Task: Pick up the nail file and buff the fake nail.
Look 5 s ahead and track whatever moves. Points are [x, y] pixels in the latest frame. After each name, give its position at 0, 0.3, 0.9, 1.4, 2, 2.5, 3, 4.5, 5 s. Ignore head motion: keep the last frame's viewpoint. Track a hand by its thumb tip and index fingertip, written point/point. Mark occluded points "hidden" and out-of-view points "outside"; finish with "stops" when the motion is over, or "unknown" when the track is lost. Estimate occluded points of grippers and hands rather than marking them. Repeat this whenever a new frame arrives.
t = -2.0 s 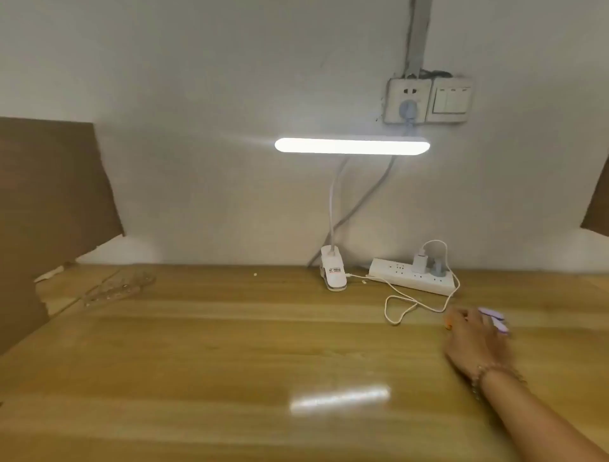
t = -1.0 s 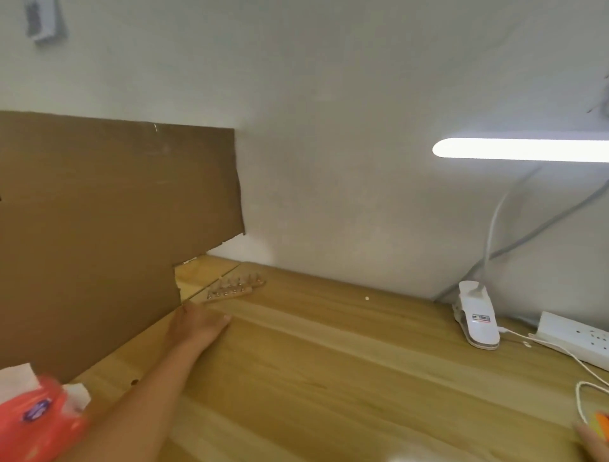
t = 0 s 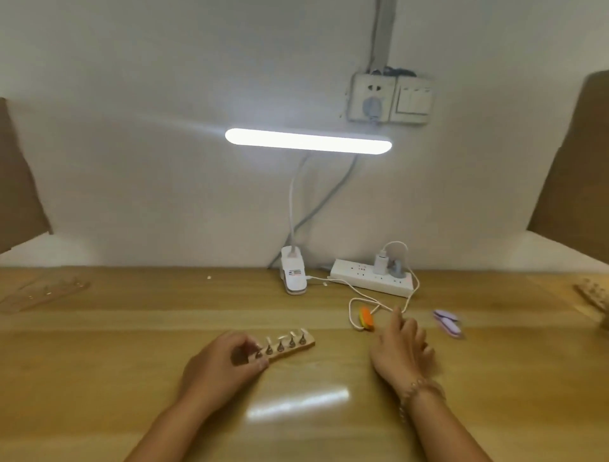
pink and purple nail buffer: [445, 315] [445, 316] [360, 339] [340, 345] [320, 353] [322, 354] [328, 347] [310, 356] [310, 361]
wooden nail display stand: [284, 349] [299, 351] [292, 342] stops
fake nail on metal holder: [258, 350] [273, 349] [271, 339] [289, 348] [312, 360] [312, 362] [313, 359] [303, 356] [301, 360]
fake nail on metal holder: [269, 346] [284, 345] [282, 336] stops
left hand: [269, 360]/[259, 354] [286, 358]/[276, 353] [275, 346]/[272, 342] [299, 352]/[298, 350] [307, 360]/[315, 358] [309, 361]/[315, 361] [310, 360]/[316, 358] [301, 357]/[311, 357] [300, 359]/[310, 362]
right hand: [382, 335]/[399, 306] [445, 334]/[448, 323] [351, 337]/[355, 339] [331, 349]/[318, 326] [312, 372]/[304, 330] [313, 371]/[317, 339] [321, 364]/[327, 341] [311, 370]/[311, 342] [308, 377]/[310, 348]

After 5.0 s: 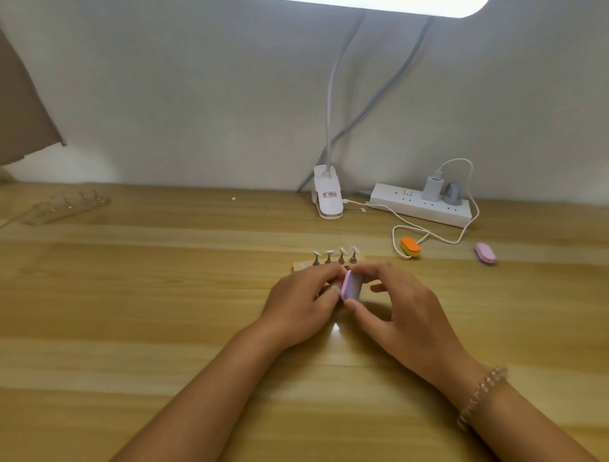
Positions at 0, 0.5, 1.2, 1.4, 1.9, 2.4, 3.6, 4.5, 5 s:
pink and purple nail buffer: [351, 286] [386, 274] [364, 286] [364, 284] [356, 288] [359, 287] [370, 269] [360, 281] [356, 286]
fake nail on metal holder: [340, 284] [351, 281] [351, 282] [348, 279] [345, 286] [347, 286] [352, 275] [350, 285] [344, 287]
left hand: [338, 284]/[350, 287] [343, 282]/[351, 288] [342, 282]/[351, 289] [338, 278]/[350, 286] [342, 286]/[358, 288] [342, 287]/[357, 291] [352, 281]/[355, 282] [349, 287]/[354, 285] [346, 287]/[360, 283]
right hand: [348, 303]/[351, 271] [398, 259]/[381, 271] [364, 298]/[361, 280] [360, 298]/[358, 274] [355, 306]/[363, 282] [354, 304]/[365, 283] [363, 279]/[367, 260] [357, 293]/[368, 280] [351, 299]/[362, 279]

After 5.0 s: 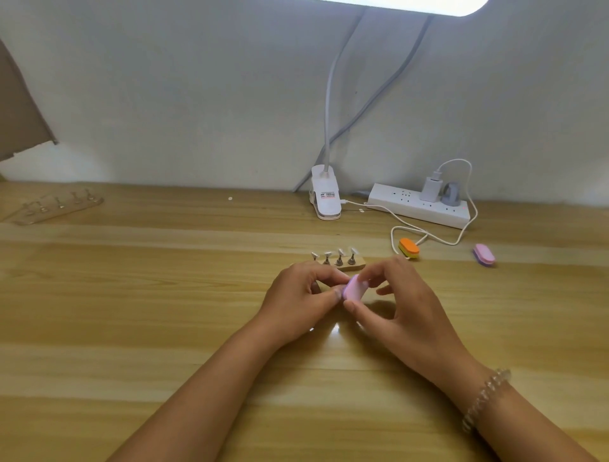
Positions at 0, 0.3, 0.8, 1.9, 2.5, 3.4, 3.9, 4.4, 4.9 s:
pink and purple nail buffer: [355, 289] [360, 286] [358, 289] [361, 283] [360, 276] [350, 289] [359, 287] [366, 279] [362, 284]
right hand: [350, 301]/[362, 281] [352, 299]/[367, 281] [351, 301]/[369, 283] [354, 297]/[367, 279] [356, 289]/[361, 275] [345, 301]/[354, 280] [351, 295]/[365, 281] [359, 288]/[372, 275] [353, 295]/[369, 281]

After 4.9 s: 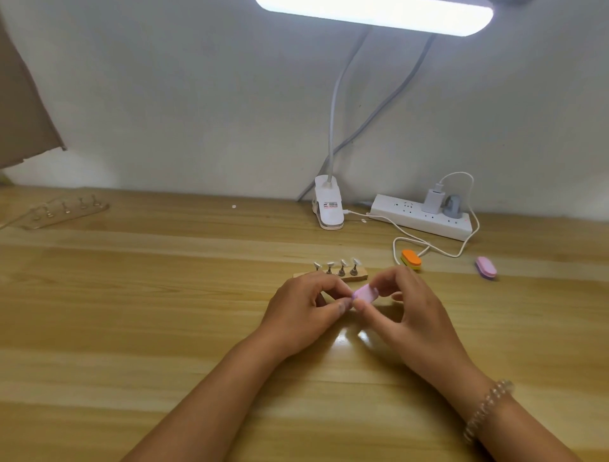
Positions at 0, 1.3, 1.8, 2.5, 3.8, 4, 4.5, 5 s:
pink and purple nail buffer: [364, 295] [355, 302] [357, 298] [377, 285] [361, 299] [394, 278] [365, 294] [365, 292]
fake nail on metal holder: [351, 300] [346, 296] [345, 297] [357, 296] [348, 294] [351, 284] [352, 291] [350, 292]
left hand: [350, 302]/[356, 303] [348, 291]/[356, 301] [350, 295]/[358, 300] [355, 297]/[358, 299] [347, 295]/[355, 295] [345, 287]/[354, 286] [347, 292]/[356, 294] [347, 293]/[358, 297]
right hand: [355, 306]/[372, 293] [349, 321]/[360, 302] [350, 308]/[363, 296] [368, 288]/[382, 282] [351, 312]/[369, 296] [383, 282]/[404, 273] [354, 309]/[373, 293] [356, 304]/[370, 291]

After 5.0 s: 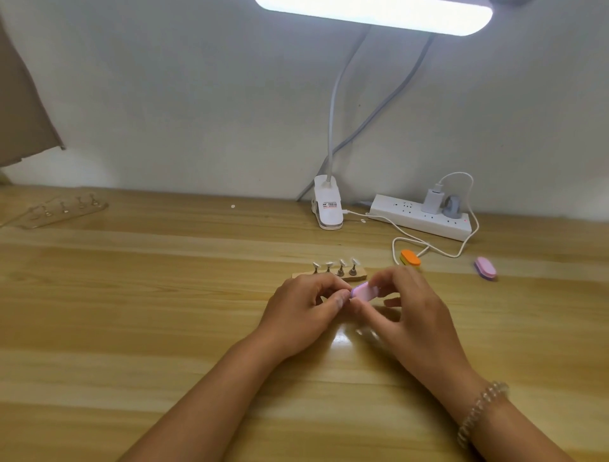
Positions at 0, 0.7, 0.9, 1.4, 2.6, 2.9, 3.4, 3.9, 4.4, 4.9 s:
pink and purple nail buffer: [364, 292] [377, 283] [377, 277] [363, 285] [352, 303] [353, 304] [359, 299] [363, 295] [355, 300] [353, 304]
right hand: [355, 304]/[369, 291] [370, 286]/[383, 281] [373, 288]/[385, 273] [359, 305]/[366, 284] [350, 320]/[356, 296] [348, 322]/[358, 300] [352, 317]/[362, 295] [355, 310]/[367, 294] [352, 315]/[362, 297] [347, 321]/[357, 298]

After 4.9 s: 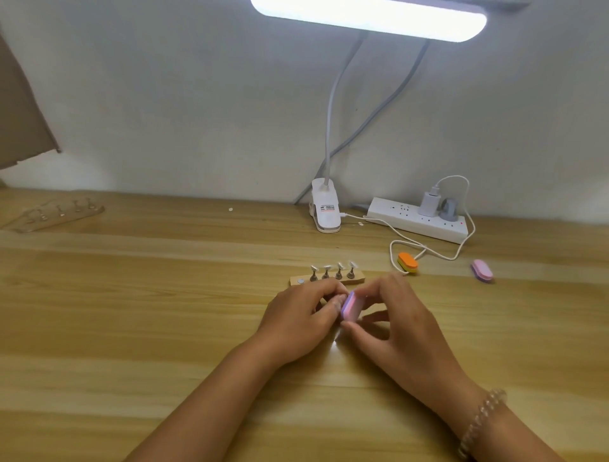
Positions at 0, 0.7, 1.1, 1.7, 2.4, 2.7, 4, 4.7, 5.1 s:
pink and purple nail buffer: [351, 307] [364, 293] [350, 307] [351, 308] [373, 289] [382, 291] [374, 299] [364, 297] [357, 305]
fake nail on metal holder: [344, 298] [352, 298] [342, 297] [344, 295] [337, 277] [295, 256] hidden [296, 279] [296, 279]
fake nail on metal holder: [313, 272] [313, 272] [313, 272] [313, 272] [313, 272] [313, 272] hidden [351, 304] [345, 307]
left hand: [342, 296]/[354, 305] [344, 297]/[353, 307] [342, 296]/[350, 308] [343, 295]/[352, 303] [335, 279]/[341, 283] [293, 258]/[298, 257] [327, 282]/[330, 278] [349, 302]/[359, 300] [347, 304]/[357, 303]
right hand: [345, 324]/[356, 301] [356, 308]/[367, 285] [345, 323]/[355, 298] [344, 322]/[358, 303] [358, 302]/[380, 285] [368, 297]/[379, 274] [368, 309]/[377, 298] [355, 312]/[367, 292] [350, 319]/[362, 303]

